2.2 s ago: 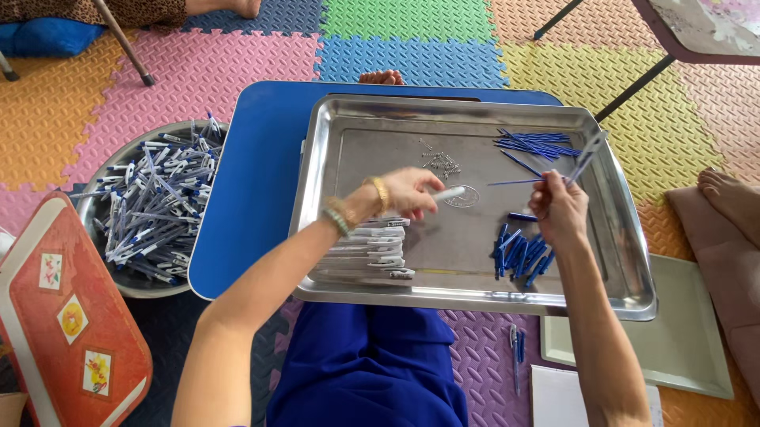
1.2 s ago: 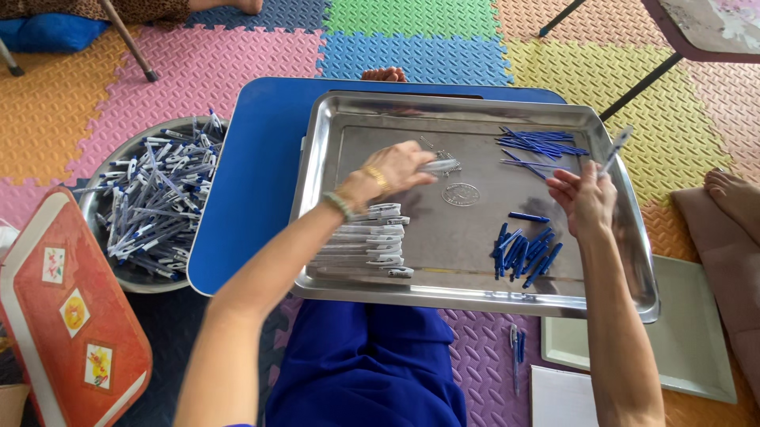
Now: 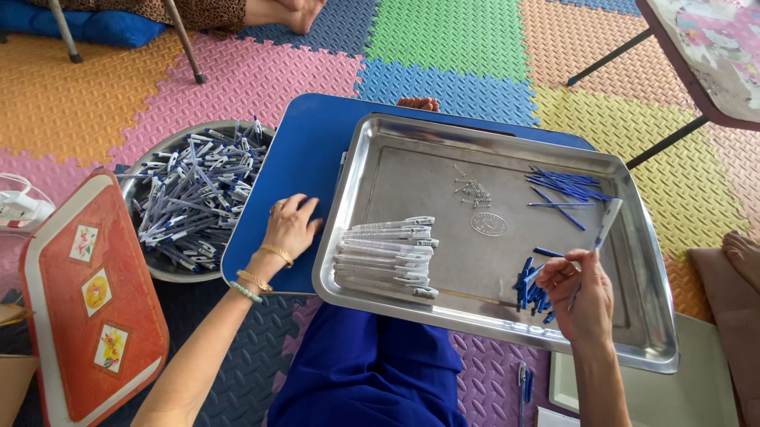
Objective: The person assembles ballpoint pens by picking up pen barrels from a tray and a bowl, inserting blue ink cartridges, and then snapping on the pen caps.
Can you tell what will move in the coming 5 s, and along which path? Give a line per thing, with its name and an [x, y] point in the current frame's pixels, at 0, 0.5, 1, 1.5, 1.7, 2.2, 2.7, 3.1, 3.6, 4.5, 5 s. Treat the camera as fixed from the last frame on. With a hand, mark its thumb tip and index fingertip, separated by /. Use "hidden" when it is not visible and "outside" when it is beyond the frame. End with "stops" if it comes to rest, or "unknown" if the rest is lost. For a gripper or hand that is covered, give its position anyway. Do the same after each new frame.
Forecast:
blue and white ballpoint pen: [597, 243] [588, 244] [577, 252] [579, 255] [573, 255] [555, 253] [550, 257] [542, 258] [527, 260] [526, 279] [520, 285]
clear and white ballpoint pen: hidden hidden hidden [289, 182] [278, 169] [409, 228] [419, 243] [424, 250] [428, 261] [431, 274] [429, 278]
left hand: [320, 221]/[319, 200] [326, 224]/[329, 199] [320, 211]/[333, 195] [280, 199]/[283, 195] [287, 213]/[291, 205] [404, 262]/[407, 249] [413, 277]/[419, 260] [423, 287]/[429, 246] [429, 281]/[435, 258] [436, 276]/[448, 251] [441, 284]/[446, 254]
right hand: [598, 254]/[570, 254] [585, 258]/[560, 258] [571, 259]/[549, 266] [580, 261]/[550, 279] [574, 260]/[542, 275] [548, 265]/[524, 270] [544, 271]/[521, 275] [536, 274]/[513, 277] [523, 270]/[491, 286] [470, 260]/[477, 255] [449, 265]/[459, 265]

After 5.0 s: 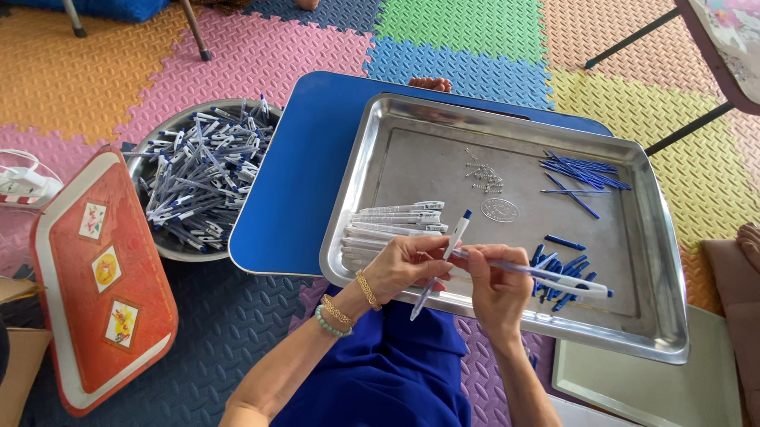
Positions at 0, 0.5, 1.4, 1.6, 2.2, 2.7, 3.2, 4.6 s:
blue and white ballpoint pen: [537, 273] [558, 274] [631, 240] [614, 263] [612, 194] [625, 186] [659, 216] [482, 207]
clear and white ballpoint pen: [442, 263] [434, 258] [446, 269] [455, 271] [464, 202] [456, 173] [410, 214] [410, 214]
thin blue ink refill: hidden hidden [517, 253] [520, 259] [548, 208] [574, 192] [581, 194] hidden
blue pen plunger: hidden hidden [579, 250] [578, 275] hidden hidden hidden hidden
left hand: [454, 269]/[459, 239] [442, 262]/[452, 243] [460, 274]/[483, 255] [470, 279]/[491, 261] [474, 213]/[493, 201] [468, 183]/[475, 178] [367, 159]/[383, 151] [429, 273]/[445, 248]
right hand: [464, 250]/[474, 250] [508, 249]/[495, 248] [613, 240]/[596, 243] [592, 260]/[580, 269] [588, 197]/[576, 201] [603, 185]/[590, 191] [630, 214]/[624, 218] [447, 218]/[439, 212]

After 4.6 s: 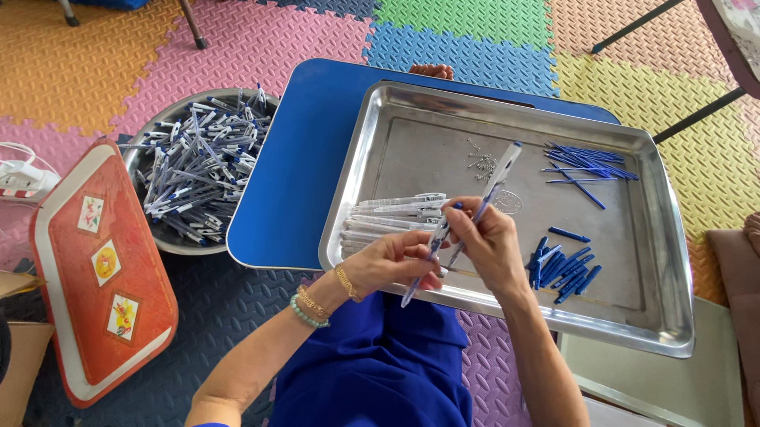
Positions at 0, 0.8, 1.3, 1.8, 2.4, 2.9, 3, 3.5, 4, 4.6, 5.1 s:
blue and white ballpoint pen: [486, 199] [537, 269] [529, 263] [473, 309] [511, 198] [586, 229] [590, 241] [543, 201] [606, 190] [601, 189] [539, 203]
clear and white ballpoint pen: [430, 254] [438, 253] [439, 257] [433, 254] [441, 280] [442, 293] [447, 280] [483, 179] [470, 135] [483, 181] [419, 209]
left hand: [431, 268]/[447, 241] [447, 269]/[455, 238] [449, 273]/[457, 235] [442, 263]/[449, 231] [446, 295]/[470, 244] [449, 300]/[473, 254] [456, 288]/[479, 245] [494, 189]/[491, 189] [477, 139]/[473, 140] [488, 195]/[488, 181] [403, 212]/[408, 188]
right hand: [449, 211]/[440, 205] [465, 247]/[480, 249] [462, 245]/[474, 242] [440, 256]/[445, 269] [486, 213]/[478, 229] [570, 234]/[574, 252] [570, 247]/[592, 248] [522, 195]/[498, 198] [567, 199]/[560, 198] [572, 195]/[566, 201] [534, 203]/[528, 185]

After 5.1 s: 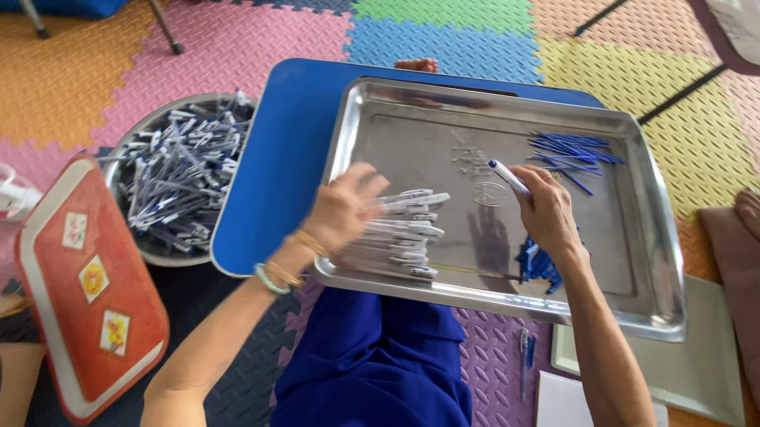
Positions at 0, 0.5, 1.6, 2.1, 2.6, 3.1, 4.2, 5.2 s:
blue and white ballpoint pen: [520, 187] [528, 201] [552, 198] [549, 201] [557, 201] [555, 209] [378, 231] [507, 235]
bunch of ballpoint pens: hidden hidden [187, 218] [190, 233] [155, 206] [294, 180] [289, 172] [289, 172]
clear and white ballpoint pen: hidden hidden hidden hidden hidden hidden [356, 186] [402, 234]
left hand: [383, 206]/[386, 182] [192, 223]/[142, 237] [204, 221]/[146, 224] [201, 224]/[164, 214] [171, 215]/[130, 177] [311, 185]/[282, 139] [346, 183]/[338, 167] [413, 232]/[425, 220]
right hand: [515, 187]/[508, 169] [508, 207]/[498, 200] [516, 202]/[506, 198] [511, 206]/[502, 203] [516, 208]/[506, 202] [514, 215]/[503, 208] [378, 208]/[376, 186] [433, 220]/[440, 218]

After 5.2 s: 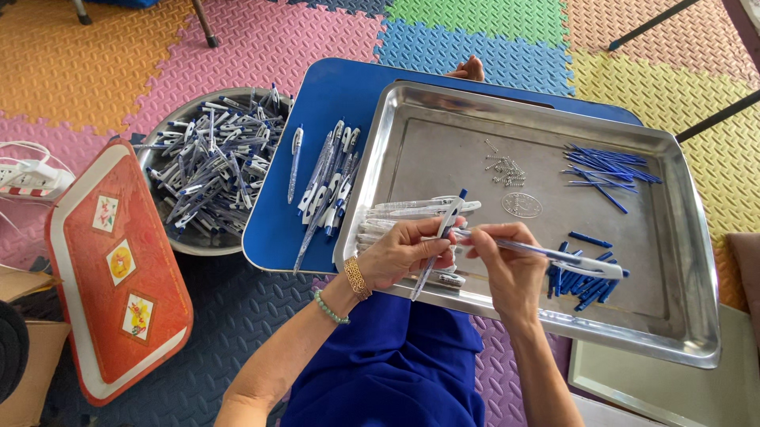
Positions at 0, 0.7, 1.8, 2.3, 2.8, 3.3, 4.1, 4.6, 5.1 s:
blue and white ballpoint pen: [546, 254] [540, 257] [606, 224] [554, 201] [594, 198] [643, 194] [565, 177] [654, 211] [545, 252]
clear and white ballpoint pen: [438, 244] [445, 250] [453, 253] [506, 182] [470, 143] [432, 209] stops
clear and white ballpoint pen: hidden hidden hidden hidden hidden hidden [326, 188] [327, 155] [436, 207]
left hand: [450, 243]/[462, 232] [459, 252]/[464, 227] [459, 261]/[477, 237] [518, 200]/[512, 207] [474, 149]/[475, 155] [387, 171]/[391, 160] [340, 194]/[337, 183] [315, 156]/[315, 155] [414, 166]/[427, 152]
right hand: [471, 232]/[477, 231] [457, 234]/[464, 234] [591, 242]/[583, 254] [528, 214]/[513, 217] [590, 203]/[587, 211] [626, 203]/[622, 212] [555, 192]/[552, 194] [616, 207]/[584, 222] [463, 237]/[457, 238]

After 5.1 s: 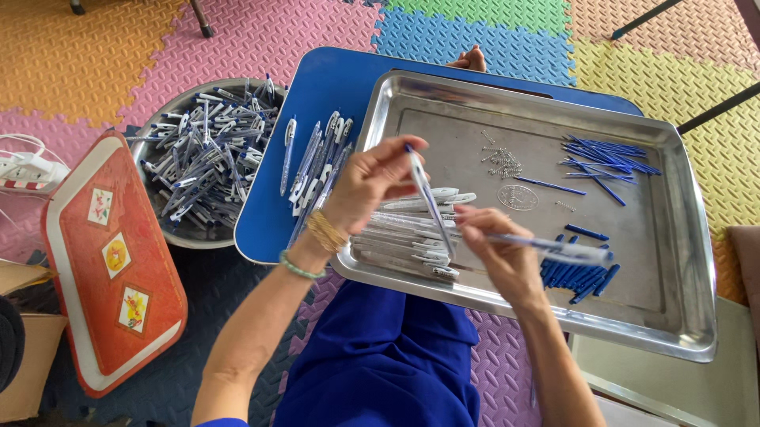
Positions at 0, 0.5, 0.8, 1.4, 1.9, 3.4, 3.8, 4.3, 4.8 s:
blue and white ballpoint pen: [540, 244] [501, 284] [525, 268] [526, 259] [520, 264] [644, 179] [674, 191] [691, 200] [631, 220]
clear and white ballpoint pen: [430, 199] [432, 261] [423, 265] [431, 265] [431, 266] [452, 232] [470, 184] [492, 200] [477, 190]
thin blue ink refill: hidden hidden hidden hidden hidden [527, 207] [539, 214] [555, 204] [540, 198]
blue pen plunger: hidden hidden hidden hidden hidden [575, 192] [600, 200] [614, 201] hidden
left hand: [408, 157]/[421, 143] [453, 222]/[463, 214] [432, 227]/[438, 217] [441, 247]/[452, 233] [437, 243]/[449, 240] [481, 228]/[485, 230] [494, 194]/[492, 195] [509, 211]/[509, 209] [503, 203]/[496, 197]
right hand: [457, 229]/[452, 230] [437, 257]/[438, 259] [466, 247]/[454, 246] [462, 249]/[470, 243] [455, 253]/[460, 250] [614, 182]/[594, 184] [642, 194]/[625, 195] [658, 199]/[640, 198] [623, 238]/[616, 253]

